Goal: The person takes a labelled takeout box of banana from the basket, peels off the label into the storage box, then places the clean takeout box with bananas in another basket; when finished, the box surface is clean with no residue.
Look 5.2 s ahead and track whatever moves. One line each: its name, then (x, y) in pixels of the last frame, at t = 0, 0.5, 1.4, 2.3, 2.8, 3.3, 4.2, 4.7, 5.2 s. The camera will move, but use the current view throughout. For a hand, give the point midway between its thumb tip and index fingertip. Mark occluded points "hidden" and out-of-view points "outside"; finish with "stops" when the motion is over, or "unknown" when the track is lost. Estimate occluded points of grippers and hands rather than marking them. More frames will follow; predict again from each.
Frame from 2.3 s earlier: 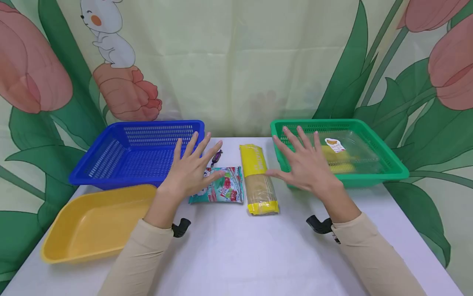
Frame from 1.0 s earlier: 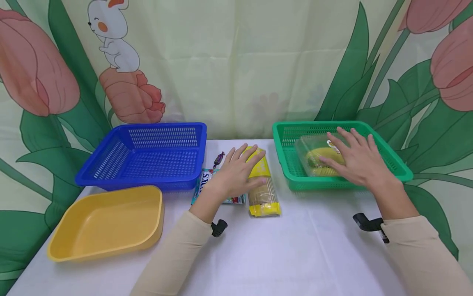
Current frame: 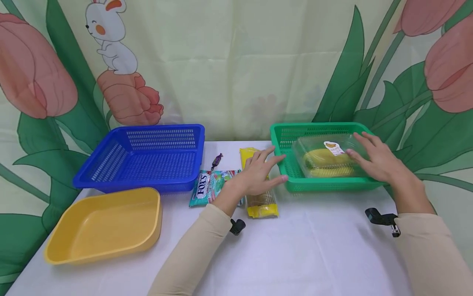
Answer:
clear plastic takeout box of bananas: (332, 157) (332, 157) (323, 157) (329, 151) (334, 141) (311, 142) (272, 165) (254, 184) (237, 209)
white banana label sticker: (334, 148) (334, 148) (321, 149) (326, 141) (331, 131) (310, 133) (272, 153) (254, 174) (238, 197)
left hand: (289, 167) (297, 167) (290, 163) (290, 160) (281, 160) (268, 152) (234, 167) (215, 189) (201, 214)
right hand: (356, 141) (359, 142) (358, 147) (369, 137) (378, 128) (357, 128) (318, 151) (300, 183) (289, 205)

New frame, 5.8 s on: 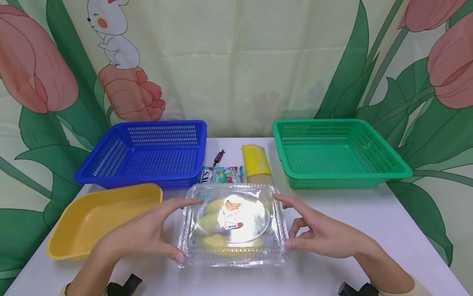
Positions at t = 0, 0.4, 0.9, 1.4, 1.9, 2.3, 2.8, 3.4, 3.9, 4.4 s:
clear plastic takeout box of bananas: (233, 224) (232, 227) (227, 233) (218, 234) (215, 229) stops
white banana label sticker: (232, 214) (233, 218) (225, 223) (217, 223) (214, 217) stops
left hand: (194, 230) (195, 233) (188, 240) (181, 240) (178, 234) (182, 227) (202, 221) (218, 230) stops
right hand: (285, 220) (280, 223) (275, 228) (264, 224) (253, 222) (245, 227) unknown

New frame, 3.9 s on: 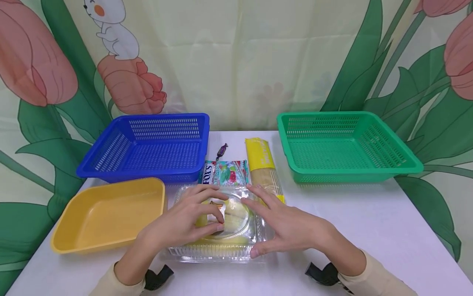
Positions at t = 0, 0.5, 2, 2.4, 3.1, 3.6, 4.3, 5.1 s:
white banana label sticker: (217, 213) (217, 213) (216, 210) (217, 205) (217, 204) stops
left hand: (224, 229) (224, 227) (221, 223) (218, 219) (218, 215) (216, 215) stops

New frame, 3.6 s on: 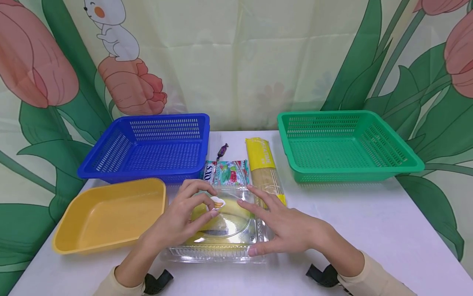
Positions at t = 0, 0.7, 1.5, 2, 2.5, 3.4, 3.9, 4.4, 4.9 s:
white banana label sticker: (217, 203) (216, 202) (216, 201) (216, 201) (213, 200) (172, 178) (146, 188) (132, 200) (130, 211)
left hand: (217, 215) (215, 214) (214, 213) (214, 212) (211, 207) (164, 189) (139, 199) (131, 206) (130, 217)

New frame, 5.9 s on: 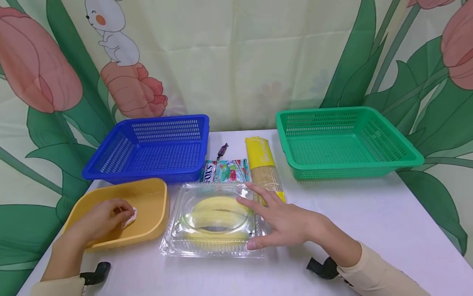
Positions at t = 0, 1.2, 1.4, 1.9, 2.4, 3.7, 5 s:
clear plastic takeout box of bananas: (217, 220) (217, 220) (217, 220) (217, 220) (217, 220) (220, 222) (210, 185)
left hand: (134, 216) (140, 218) (143, 209) (154, 197) (174, 198) (191, 228) (177, 201)
right hand: (245, 221) (246, 222) (245, 221) (247, 221) (247, 221) (257, 221) (252, 188)

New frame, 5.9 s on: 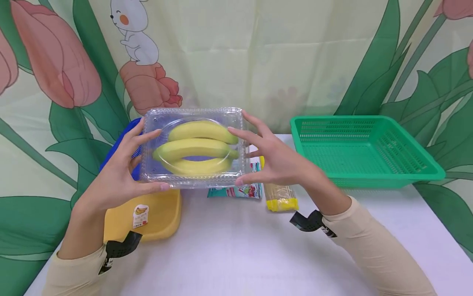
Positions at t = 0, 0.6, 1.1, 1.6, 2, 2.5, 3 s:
clear plastic takeout box of bananas: (194, 147) (187, 138) (173, 137) (172, 143) (172, 146) (176, 150) (178, 150)
left hand: (164, 160) (160, 147) (148, 143) (146, 149) (148, 151) (155, 151) (162, 154)
right hand: (235, 156) (222, 143) (205, 140) (201, 143) (197, 147) (198, 150) (197, 151)

